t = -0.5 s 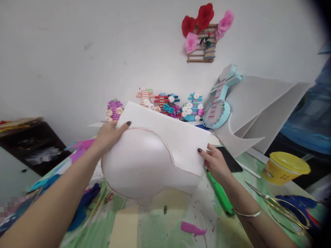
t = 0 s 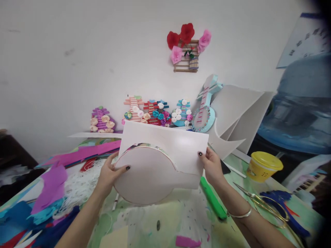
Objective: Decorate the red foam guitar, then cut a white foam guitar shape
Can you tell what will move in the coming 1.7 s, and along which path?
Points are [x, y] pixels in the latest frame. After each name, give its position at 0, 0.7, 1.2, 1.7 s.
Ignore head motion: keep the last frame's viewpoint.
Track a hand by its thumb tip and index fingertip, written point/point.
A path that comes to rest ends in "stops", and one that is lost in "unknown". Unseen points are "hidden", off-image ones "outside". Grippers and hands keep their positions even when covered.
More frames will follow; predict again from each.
white foam guitar shape: [150, 175] [149, 187] [149, 180] [148, 175]
white foam offcut with curved edge: [178, 143] [194, 123] [282, 119] [240, 111]
right hand: [198, 151]/[197, 147] [210, 145]/[209, 141] [308, 149]/outside [255, 122]/[263, 115]

